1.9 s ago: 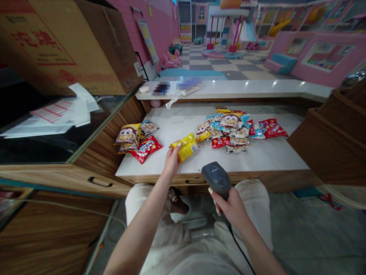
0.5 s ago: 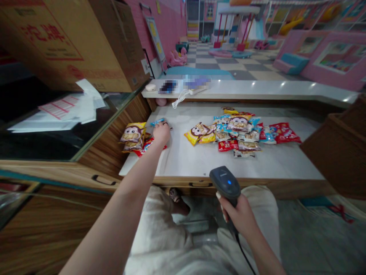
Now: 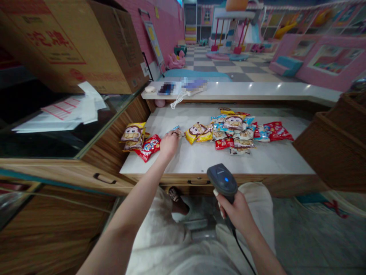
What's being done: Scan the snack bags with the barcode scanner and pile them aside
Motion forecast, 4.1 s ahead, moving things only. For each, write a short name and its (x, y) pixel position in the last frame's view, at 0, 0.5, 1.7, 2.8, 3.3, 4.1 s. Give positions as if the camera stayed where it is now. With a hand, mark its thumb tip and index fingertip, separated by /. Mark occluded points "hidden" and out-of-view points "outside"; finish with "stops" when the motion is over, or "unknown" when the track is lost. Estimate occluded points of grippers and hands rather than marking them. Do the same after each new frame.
gray barcode scanner: (222, 180) (220, 180) (219, 179) (219, 180) (219, 180) (214, 180)
blue snack bag: (175, 134) (191, 145) (194, 139) (199, 128) stops
yellow monkey snack bag: (133, 132) (133, 132) (133, 132) (133, 132) (140, 126) (196, 148)
left hand: (177, 138)/(178, 133) (183, 144)/(184, 143) (187, 139)/(188, 139) (149, 137)/(135, 124) (142, 136)/(137, 122) (189, 146)/(191, 149)
right hand: (213, 193)/(219, 201) (210, 192)/(216, 201) (210, 191)/(217, 200) (209, 193)/(216, 203) (210, 193)/(217, 204) (205, 193)/(212, 200)

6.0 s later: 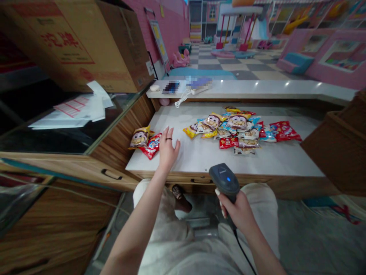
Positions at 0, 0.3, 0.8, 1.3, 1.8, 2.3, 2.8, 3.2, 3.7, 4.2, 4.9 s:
gray barcode scanner: (225, 180) (221, 180) (222, 179) (223, 179) (215, 177) (216, 177) (228, 178) (235, 178) (221, 180) (220, 181) (221, 177)
yellow monkey snack bag: (140, 137) (142, 137) (147, 130) (197, 146) (198, 148) (198, 147) (210, 120) (217, 118) stops
red snack bag: (152, 146) (152, 146) (152, 146) (152, 146) (152, 146) (152, 146) (152, 146) (152, 146) (157, 143) (166, 143) (196, 149)
left hand: (178, 140)/(174, 127) (150, 139)/(136, 130) (150, 135)/(145, 126) (195, 147)/(193, 141) (192, 146)/(194, 144) (192, 145)/(194, 143) (212, 126)/(208, 115) (231, 128)/(227, 116) (169, 147)/(163, 135) (168, 144)/(169, 140) (194, 147)/(195, 146)
right hand: (214, 191)/(221, 203) (211, 192)/(217, 201) (212, 191)/(218, 202) (213, 192)/(219, 201) (207, 191)/(213, 197) (207, 191)/(214, 199) (218, 191)/(224, 199) (225, 189)/(232, 199) (211, 194)/(218, 202) (211, 194)/(218, 203) (211, 190)/(217, 197)

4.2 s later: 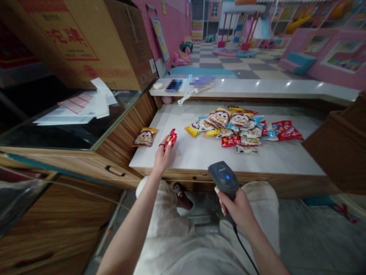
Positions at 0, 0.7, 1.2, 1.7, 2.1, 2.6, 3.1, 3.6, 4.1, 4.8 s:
gray barcode scanner: (223, 178) (224, 174) (226, 173) (230, 174) (239, 175) (234, 178) (227, 181) (228, 179) (218, 176) (223, 178)
red snack bag: (170, 140) (200, 146) (201, 148) (201, 143) (236, 108) (228, 115) stops
yellow monkey snack bag: (145, 137) (145, 137) (145, 137) (145, 137) (145, 137) (145, 137) (147, 135) (193, 143) (200, 146) (202, 146)
left hand: (171, 142)/(171, 138) (197, 145)/(198, 144) (197, 146)/(199, 146) (194, 139)/(197, 138) (234, 117)/(231, 108) (205, 131)/(203, 121) (152, 139)/(147, 132) (186, 142)/(189, 141) (194, 143)/(197, 144) (197, 142)/(198, 145)
right hand: (214, 190)/(220, 199) (214, 187)/(220, 193) (217, 186)/(222, 195) (221, 186)/(226, 195) (229, 186)/(235, 194) (224, 188)/(231, 200) (216, 192)/(222, 202) (218, 190)/(224, 199) (210, 188)/(217, 196) (215, 190)/(220, 196)

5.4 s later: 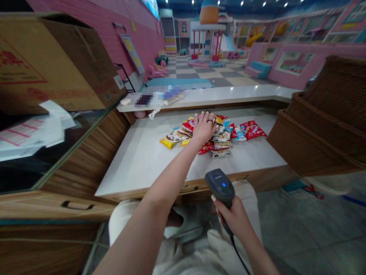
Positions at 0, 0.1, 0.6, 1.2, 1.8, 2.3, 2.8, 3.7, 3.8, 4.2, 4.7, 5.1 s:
gray barcode scanner: (220, 186) (220, 186) (205, 198) (211, 203) (217, 201) (225, 198) (207, 195) (186, 184) (186, 184) (193, 186) (201, 186) (208, 186)
yellow monkey snack bag: (207, 120) (208, 119) (207, 122) (207, 122) (207, 122) (204, 121) (170, 154) (168, 166) (168, 166) (155, 161) (121, 154) (118, 158)
left hand: (215, 124)/(214, 116) (215, 125)/(214, 114) (164, 164)/(164, 168) (174, 158)/(171, 156) (195, 149)/(193, 131) (202, 125)/(210, 118) (166, 154)/(169, 153) (166, 160)/(170, 168) (167, 161)/(170, 167) (150, 155)/(157, 154) (146, 153)/(138, 146) (194, 137)/(195, 121)
right hand: (211, 199)/(217, 205) (211, 199)/(218, 205) (195, 212)/(203, 217) (200, 218)/(207, 225) (206, 215)/(213, 222) (216, 213)/(220, 220) (197, 210)/(200, 215) (180, 198)/(184, 202) (180, 199)/(185, 204) (185, 200)/(191, 206) (192, 199)/(198, 205) (200, 199)/(206, 205)

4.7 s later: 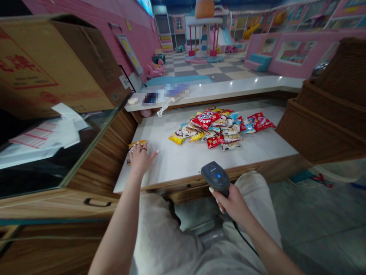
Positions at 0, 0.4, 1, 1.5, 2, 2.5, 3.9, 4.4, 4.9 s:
yellow monkey snack bag: hidden hidden (200, 121) (200, 121) (200, 121) (200, 121) (187, 151) (189, 152) (178, 147)
red snack bag: (205, 119) (209, 118) (193, 140) (188, 154) (179, 152) (141, 148) stops
left hand: (157, 149)/(148, 143) (203, 132)/(203, 115) (182, 139)/(183, 139) (180, 150)/(180, 153) (171, 149)/(172, 151) (154, 157)/(144, 144) (176, 149)/(182, 147) (180, 151)/(184, 147) (170, 149)/(172, 144)
right hand: (209, 190)/(215, 195) (217, 189)/(223, 195) (213, 190)/(221, 197) (208, 192)/(215, 198) (210, 192)/(217, 198) (211, 193)/(218, 199) (211, 192)/(219, 199) (204, 193)/(212, 201) (208, 194)/(215, 200)

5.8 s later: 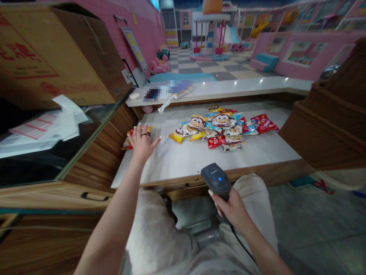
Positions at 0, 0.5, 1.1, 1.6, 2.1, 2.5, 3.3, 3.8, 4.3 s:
yellow monkey snack bag: (178, 135) (178, 135) (178, 135) (178, 135) (178, 135) (178, 135) (178, 135) (166, 134) (180, 144)
yellow monkey snack bag: (196, 123) (198, 122) (187, 142) (189, 150) (186, 148) (130, 143) (129, 153) stops
left hand: (161, 138)/(149, 124) (202, 133)/(201, 121) (179, 143)/(182, 143) (181, 151)/(184, 152) (174, 148)/(178, 145) (143, 147)/(135, 138) (183, 141)/(177, 130) (172, 141)/(171, 129) (176, 148)/(177, 142)

